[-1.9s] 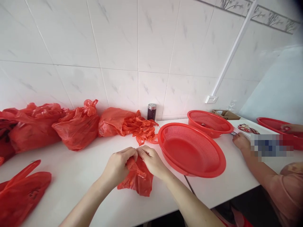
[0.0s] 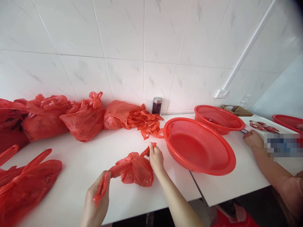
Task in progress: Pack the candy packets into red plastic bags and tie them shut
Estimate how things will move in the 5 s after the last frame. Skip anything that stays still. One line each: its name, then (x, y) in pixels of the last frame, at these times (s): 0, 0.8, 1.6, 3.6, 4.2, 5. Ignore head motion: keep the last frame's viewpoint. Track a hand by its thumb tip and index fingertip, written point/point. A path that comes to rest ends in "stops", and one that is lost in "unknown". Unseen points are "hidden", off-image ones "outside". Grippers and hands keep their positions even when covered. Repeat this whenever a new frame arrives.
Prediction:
red plastic bag: (135, 169) (137, 168) (130, 170) (56, 164) stops
red plastic bag: (151, 129) (151, 129) (151, 129) (151, 129) (153, 127) (152, 151)
left hand: (111, 172)/(117, 174) (121, 160)/(126, 157) (109, 164)/(112, 172) (60, 171)/(59, 169) (150, 139)/(149, 135) (121, 149)/(124, 149)
right hand: (152, 141)/(148, 150) (149, 151)/(146, 150) (153, 148)/(150, 152) (148, 149)/(150, 156) (152, 145)/(151, 140) (174, 140)/(171, 141)

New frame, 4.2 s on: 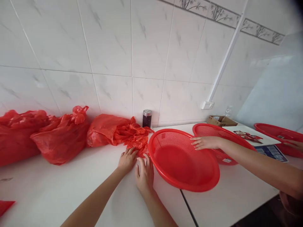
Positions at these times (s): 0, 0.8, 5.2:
red plastic bag: (139, 145) (131, 179) hidden
bunch of red candy packets: hidden (191, 162) (174, 172)
left hand: (138, 157)/(138, 151) (100, 175)/(105, 173) unknown
right hand: (139, 165)/(138, 158) (162, 158)/(159, 159) (174, 167)/(169, 162)

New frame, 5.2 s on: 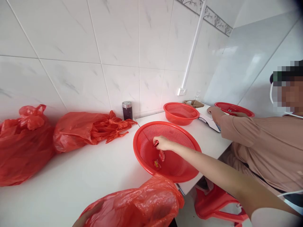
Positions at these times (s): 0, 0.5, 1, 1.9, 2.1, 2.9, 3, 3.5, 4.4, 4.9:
red plastic bag: hidden hidden (125, 224) (90, 217) (62, 216) (56, 225) outside outside outside (67, 224)
bunch of red candy packets: (159, 154) (144, 170) (108, 210) hidden hidden hidden hidden hidden hidden hidden

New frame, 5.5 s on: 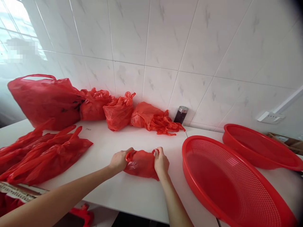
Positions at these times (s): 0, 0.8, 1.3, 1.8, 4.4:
red plastic bag: (141, 164) (138, 165) (134, 169) (71, 157) (71, 157)
left hand: (135, 158)/(132, 157) (120, 149)/(118, 158) (137, 159)/(134, 158) (102, 169)/(103, 160) (157, 135)/(158, 138)
right hand: (157, 150)/(155, 152) (163, 151)/(160, 151) (163, 153)/(162, 151) (160, 152)/(160, 151) (212, 198)/(209, 192)

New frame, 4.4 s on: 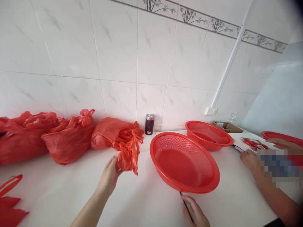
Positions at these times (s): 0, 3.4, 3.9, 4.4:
bunch of red candy packets: hidden hidden (174, 164) (162, 187)

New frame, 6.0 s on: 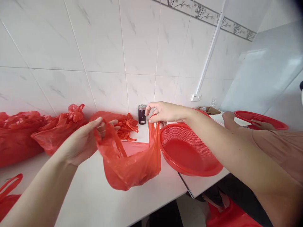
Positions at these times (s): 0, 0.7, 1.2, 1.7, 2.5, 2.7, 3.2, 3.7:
red plastic bag: (132, 164) (115, 170) (121, 166) (125, 183) (120, 174) (121, 170) (123, 163) (125, 162)
right hand: (151, 123)/(148, 118) (125, 140)/(127, 137) (126, 140)/(120, 139) (132, 142)/(133, 146) (131, 153)/(128, 156) (133, 147)/(130, 148) (136, 142)/(135, 144) (141, 142)/(139, 144)

